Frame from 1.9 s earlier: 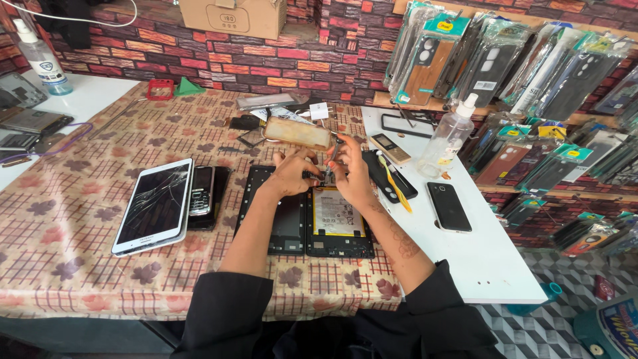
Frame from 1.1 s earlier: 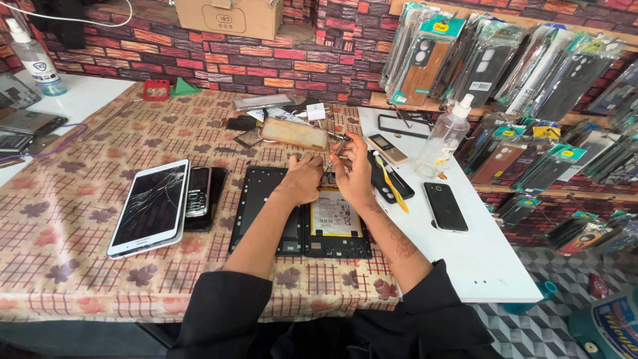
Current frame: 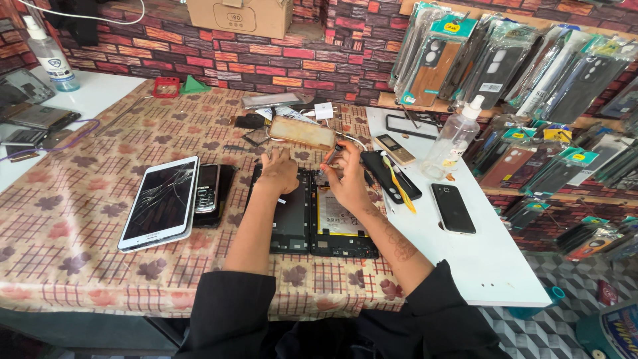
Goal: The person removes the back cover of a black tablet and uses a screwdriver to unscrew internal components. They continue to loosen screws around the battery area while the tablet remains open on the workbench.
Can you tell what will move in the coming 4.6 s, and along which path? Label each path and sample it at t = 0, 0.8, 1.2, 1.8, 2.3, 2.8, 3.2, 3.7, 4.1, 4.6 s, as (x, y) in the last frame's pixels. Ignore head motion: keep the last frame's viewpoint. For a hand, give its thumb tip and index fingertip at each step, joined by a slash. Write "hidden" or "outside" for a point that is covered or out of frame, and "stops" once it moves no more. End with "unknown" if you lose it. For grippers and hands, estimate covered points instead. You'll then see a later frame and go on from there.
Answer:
small precision screwdriver: (330, 157) (331, 157) (331, 158) (325, 159) (311, 155) (329, 156) (324, 156) stops
left hand: (294, 182)/(290, 171) (296, 183)/(298, 173) (295, 182)/(299, 172) (297, 176)/(302, 165) (294, 177)/(298, 165) (294, 178)/(302, 163) (295, 176)/(302, 162) (299, 175)/(304, 168) (306, 186)/(314, 176) (306, 186)/(312, 176)
right hand: (324, 166)/(339, 142) (323, 166)/(337, 141) (323, 167)/(338, 142) (320, 168)/(327, 144) (304, 164)/(309, 140) (325, 157)/(333, 141) (324, 163)/(328, 140) (316, 166)/(327, 141) (317, 163)/(328, 138) (317, 163)/(321, 138)

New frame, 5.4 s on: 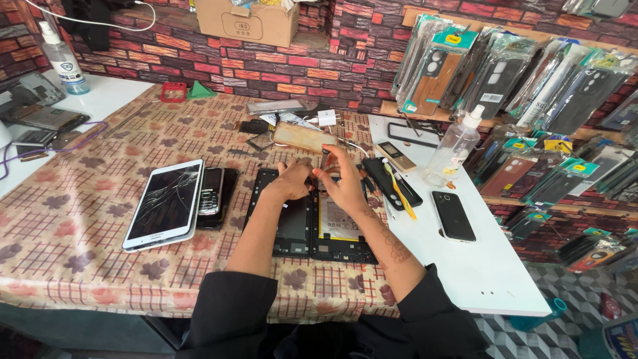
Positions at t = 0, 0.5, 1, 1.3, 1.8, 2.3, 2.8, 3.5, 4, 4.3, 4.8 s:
small precision screwdriver: (322, 164) (321, 163) (329, 161) (335, 158) (334, 159) (332, 160) (330, 161) (327, 161) (327, 161) (328, 161) (332, 159)
right hand: (317, 172)/(325, 147) (320, 170)/(322, 145) (330, 165)/(335, 141) (335, 163)/(340, 140) (334, 164)/(339, 141) (329, 166)/(335, 142) (328, 167)/(334, 143) (322, 167)/(329, 145) (321, 166)/(330, 146) (322, 166)/(331, 145) (328, 166)/(338, 141)

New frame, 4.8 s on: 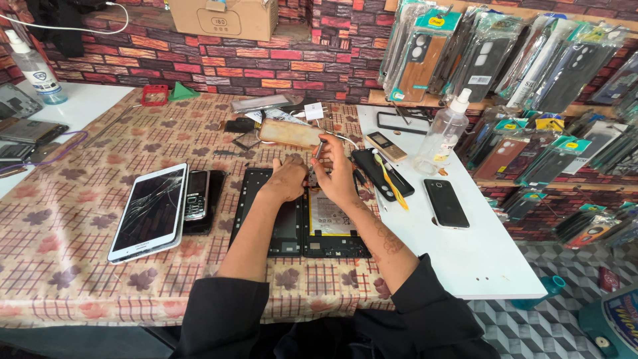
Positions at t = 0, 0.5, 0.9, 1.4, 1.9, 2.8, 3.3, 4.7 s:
small precision screwdriver: (317, 155) (338, 146) (330, 148) (322, 152) (317, 151) stops
left hand: (301, 184)/(304, 178) (299, 186)/(305, 180) (296, 183)/(299, 164) (284, 183)/(290, 169) (287, 186)/(291, 173) (285, 181)/(291, 168) (287, 179)/(292, 166) (303, 184)/(308, 177)
right hand: (313, 162)/(321, 135) (333, 149)/(350, 128) (323, 156)/(333, 133) (319, 161)/(321, 136) stops

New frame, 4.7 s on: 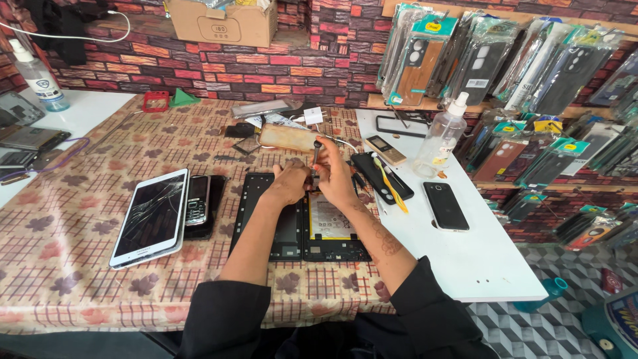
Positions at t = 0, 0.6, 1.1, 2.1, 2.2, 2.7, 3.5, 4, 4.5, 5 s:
small precision screwdriver: (315, 159) (315, 160) (315, 161) (317, 159) (317, 159) (320, 158) (325, 160) (323, 160) (322, 160) (331, 154)
left hand: (304, 188)/(308, 181) (305, 188)/(308, 180) (305, 188)/(308, 181) (304, 189)/(307, 182) (305, 188)/(309, 180) (303, 186)/(307, 181) (287, 188)/(287, 177) (286, 185)/(290, 179) (286, 185)/(292, 178) (284, 183)/(293, 162)
right hand: (318, 165)/(317, 137) (310, 168)/(315, 141) (317, 167)/(315, 140) (311, 169)/(315, 142) (314, 168)/(317, 141) (315, 165)/(322, 140) (316, 164)/(330, 148) (313, 166)/(327, 146) (312, 166)/(325, 147) (319, 159)/(335, 140)

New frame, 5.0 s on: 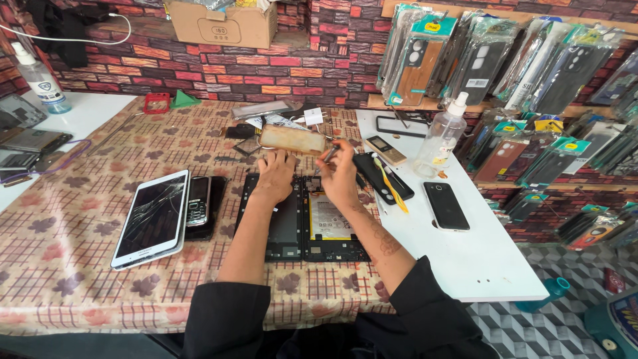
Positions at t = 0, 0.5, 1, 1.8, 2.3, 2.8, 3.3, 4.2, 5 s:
small precision screwdriver: (330, 155) (335, 154) (322, 158) (315, 161) (316, 160) (313, 161) (312, 160) stops
left hand: (283, 183)/(293, 163) (287, 188)/(303, 180) (288, 189)/(303, 178) (288, 186)/(302, 177) (289, 186)/(301, 179) (288, 185)/(301, 180) (288, 186)/(301, 175) (291, 191)/(299, 172) (306, 189)/(303, 173)
right hand: (318, 160)/(334, 141) (323, 159)/(340, 140) (313, 165)/(328, 141) (307, 170)/(317, 145) (307, 168)/(318, 145) (306, 170)/(315, 145) stops

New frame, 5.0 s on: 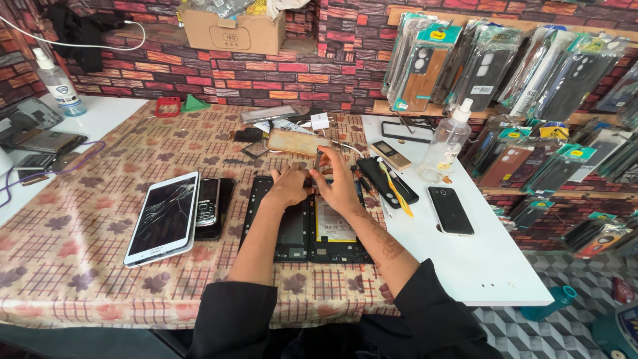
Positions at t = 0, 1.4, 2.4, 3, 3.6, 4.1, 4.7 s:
small precision screwdriver: (316, 164) (315, 164) (321, 161) (325, 160) (346, 155) (322, 162) (323, 162)
left hand: (312, 192)/(310, 176) (311, 193)/(307, 176) (302, 192)/(309, 181) (304, 188)/(311, 180) (307, 190)/(309, 174) (299, 188)/(302, 175) (298, 191)/(302, 183)
right hand: (313, 171)/(320, 149) (314, 173)/(317, 146) (319, 170)/(320, 143) (319, 167)/(323, 143) (342, 160)/(354, 137) (318, 168)/(324, 145) (321, 170)/(325, 147)

